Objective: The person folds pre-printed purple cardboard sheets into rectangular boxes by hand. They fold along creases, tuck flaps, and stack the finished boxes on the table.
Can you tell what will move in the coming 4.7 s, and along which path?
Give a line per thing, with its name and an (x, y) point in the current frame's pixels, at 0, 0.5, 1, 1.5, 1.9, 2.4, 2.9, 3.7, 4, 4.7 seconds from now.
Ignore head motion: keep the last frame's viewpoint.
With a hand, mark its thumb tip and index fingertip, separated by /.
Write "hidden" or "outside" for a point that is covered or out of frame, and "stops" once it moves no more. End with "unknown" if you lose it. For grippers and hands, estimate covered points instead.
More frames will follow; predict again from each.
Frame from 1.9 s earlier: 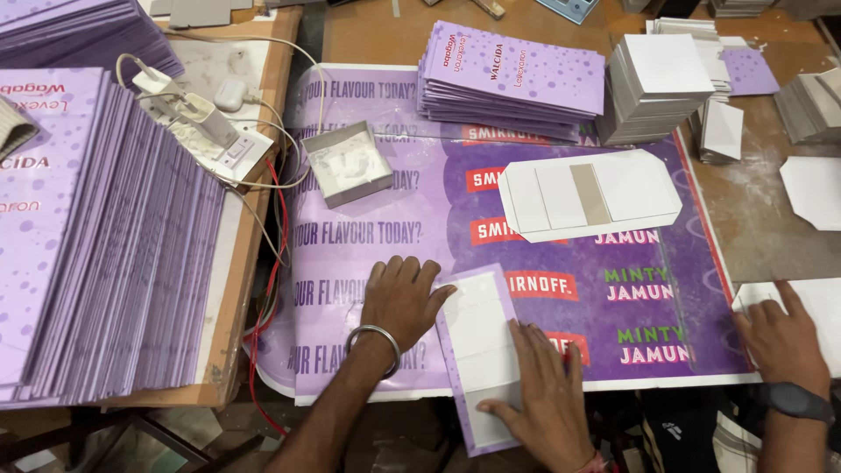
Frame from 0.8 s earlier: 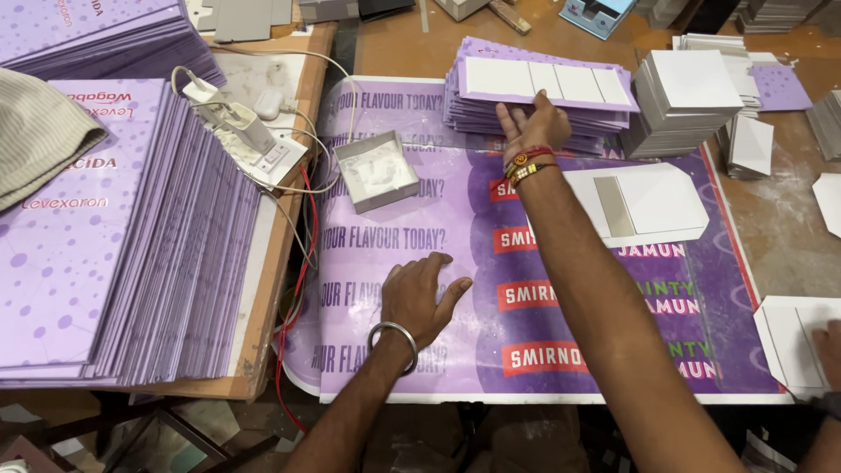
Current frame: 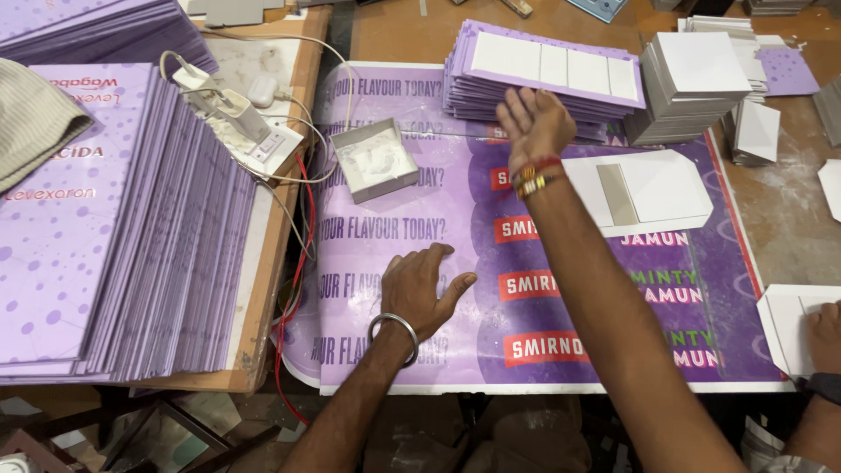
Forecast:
purple and white cardboard cover with gray stripe: (623, 193) (604, 251) (548, 399) (479, 388) (501, 372) (488, 342) (514, 375) (527, 371) (502, 382) (502, 386)
left hand: (477, 278)/(448, 257) (475, 277)/(451, 260) (493, 382)/(460, 326) (432, 374)/(448, 312) (430, 354)/(428, 325) (432, 341)/(427, 308) (462, 379)/(456, 352) (569, 400)/(510, 328) (429, 411)/(417, 401) outside
right hand: (543, 93)/(536, 88) (557, 289)/(575, 255) (539, 467)/(534, 438) (481, 408)/(482, 321) (521, 357)/(511, 309) (508, 328)/(503, 300) (531, 347)/(520, 333) (536, 345)/(529, 335) (513, 379)/(516, 323) (507, 366)/(503, 339)

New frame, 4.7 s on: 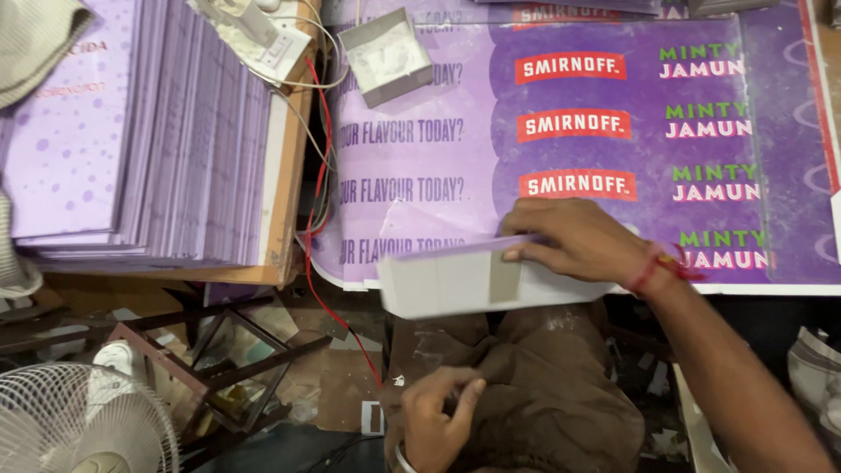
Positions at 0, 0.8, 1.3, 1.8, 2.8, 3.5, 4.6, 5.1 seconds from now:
purple and white cardboard cover with gray stripe: (499, 276) (494, 272) (490, 256) (494, 249) (490, 249) (483, 259) (467, 275) (470, 277)
left hand: (480, 378)/(470, 370) (448, 276)/(455, 228) (447, 248)/(441, 233) (485, 252)/(461, 215) (447, 275)/(428, 244) (426, 216)/(399, 161) (429, 222)/(409, 166) (423, 214)/(391, 140)
right hand: (509, 260)/(509, 235) (538, 279)/(527, 227) (526, 254)/(520, 216) (528, 248)/(523, 215) (525, 247)/(533, 219) (483, 191)/(482, 166) (487, 204)/(491, 176) (486, 204)/(501, 169)

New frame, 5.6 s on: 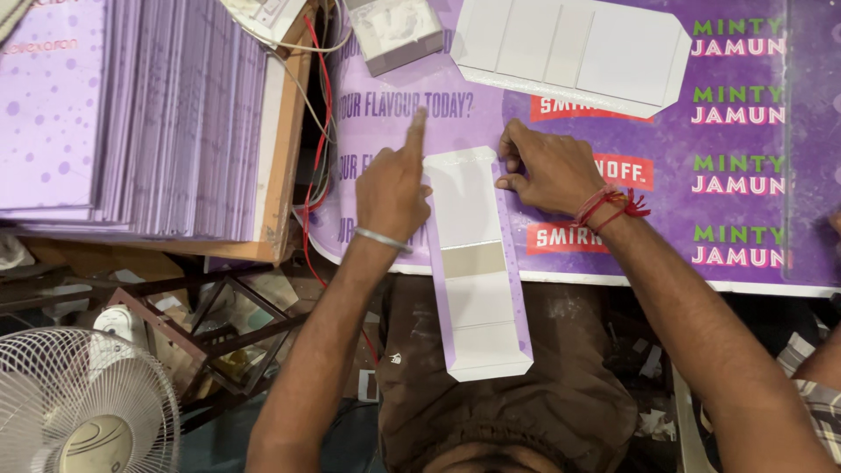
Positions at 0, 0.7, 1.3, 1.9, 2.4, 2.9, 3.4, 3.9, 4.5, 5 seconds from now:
purple and white cardboard cover with gray stripe: (476, 263) (486, 272) (488, 278) (495, 275) (495, 278) (497, 283) (511, 258) (516, 262) (511, 256) (510, 257)
left hand: (419, 193)/(417, 112) (436, 186)/(401, 151) (437, 211)/(435, 188) (491, 172)/(458, 166) (417, 229)/(389, 227) (461, 308)/(473, 247) (534, 324)/(534, 249) (487, 189)/(476, 128) (480, 183)/(480, 107) (479, 184)/(479, 97)
right hand: (497, 186)/(514, 153) (504, 189)/(512, 155) (494, 199)/(497, 182) (498, 191)/(505, 185) (502, 191)/(510, 188) (538, 204)/(540, 174) (537, 357)/(546, 344) (542, 211)/(549, 188) (553, 195)/(572, 154) (545, 199)/(568, 138)

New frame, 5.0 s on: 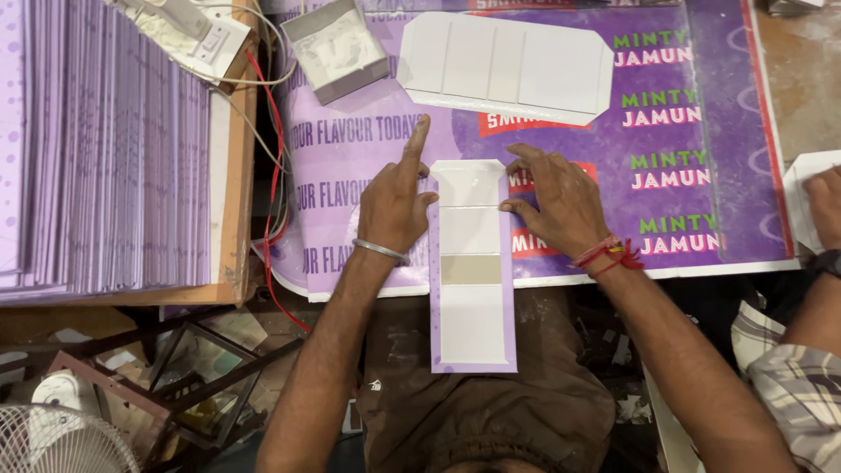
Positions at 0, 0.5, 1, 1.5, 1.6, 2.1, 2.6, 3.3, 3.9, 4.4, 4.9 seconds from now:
purple and white cardboard cover with gray stripe: (472, 267) (474, 266) (482, 274) (481, 282) (480, 281) (487, 284) (482, 261) (510, 77) outside stops
purple and white creased cardboard cover: (505, 67) (505, 67) (505, 67) (505, 67) (505, 67) (505, 67) (505, 67) (505, 67) (502, 47) (508, 44) (502, 48)
left hand: (436, 199)/(424, 118) (432, 195)/(456, 127) (451, 205)/(426, 157) (444, 219)/(436, 201) (446, 212)/(435, 200) (452, 242)/(403, 196) (464, 295)/(434, 254) (490, 209)/(472, 174) (484, 211)/(464, 174) (490, 193)/(469, 171) (485, 217)/(477, 205)
right hand: (500, 207)/(512, 148) (504, 203)/(493, 146) (503, 212)/(512, 142) (491, 211)/(490, 193) (493, 208)/(488, 194) (502, 208)/(498, 200) (529, 194)/(540, 152) unknown

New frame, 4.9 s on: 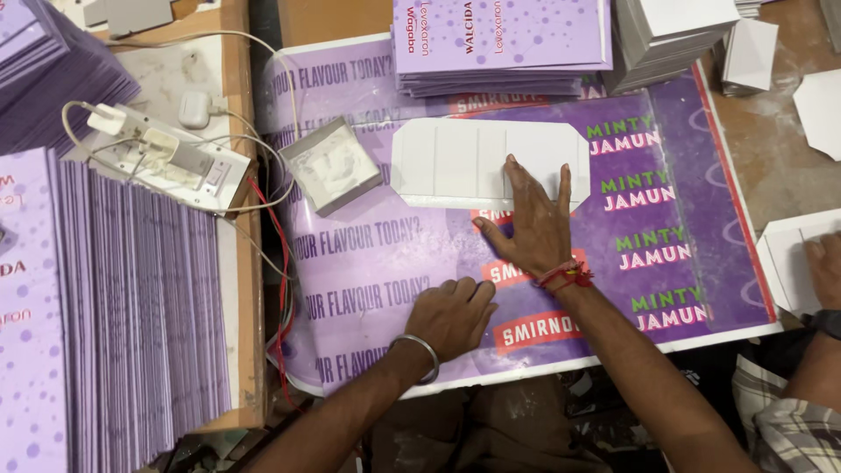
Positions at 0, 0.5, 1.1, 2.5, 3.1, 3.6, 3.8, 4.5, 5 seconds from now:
purple and white creased cardboard cover: (490, 163) (492, 187) (500, 330) (498, 343) (481, 309) (480, 322) (483, 316) (490, 328) (487, 322)
left hand: (492, 312)/(482, 301) (489, 301)/(476, 302) (500, 375)/(480, 391) (433, 376)/(402, 321) (422, 319)/(419, 287) (443, 333)/(421, 306) (485, 327)/(442, 288) (511, 364)/(479, 327) (461, 432)/(446, 421)
right hand: (472, 223)/(508, 162) (480, 231)/(507, 171) (507, 390)/(508, 336) (533, 351)/(529, 302) (508, 309)/(494, 266) (506, 302)/(496, 284) (509, 299)/(496, 286) (499, 315)/(500, 284) (498, 329)/(494, 286)

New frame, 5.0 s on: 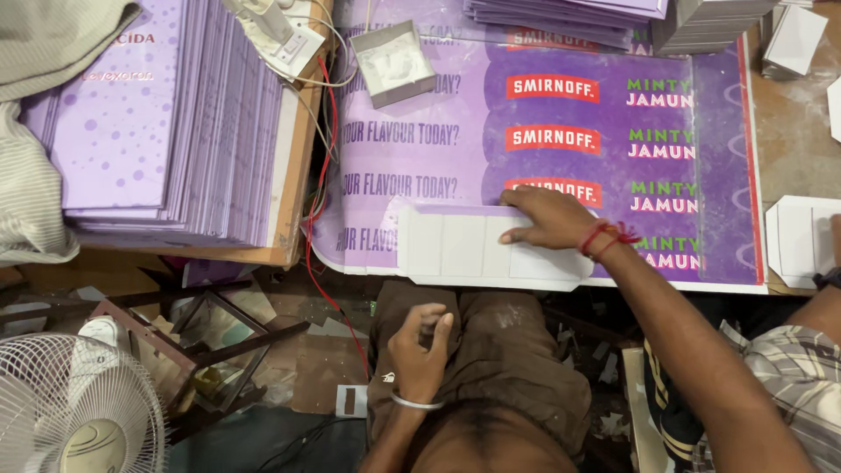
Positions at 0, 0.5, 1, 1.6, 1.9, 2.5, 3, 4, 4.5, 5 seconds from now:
purple and white creased cardboard cover: (491, 246) (521, 230) (490, 236) (493, 232) (492, 232) (496, 234) (488, 233) (482, 239) (481, 235) (484, 249)
left hand: (449, 315)/(437, 307) (464, 272)/(459, 249) (447, 219)/(454, 200) (511, 242)/(470, 196) (483, 241)/(440, 200) (457, 213)/(451, 172) (447, 196)/(432, 126) (452, 193)/(435, 119) (449, 191)/(439, 109) (462, 198)/(427, 145)
right hand: (501, 243)/(506, 208) (548, 249)/(556, 214) (523, 238)/(518, 197) (525, 221)/(518, 205) (523, 219)/(519, 204) (517, 221)/(527, 213) (503, 180)/(503, 152) (504, 182)/(522, 148) (502, 179)/(520, 148) (503, 192)/(512, 155)

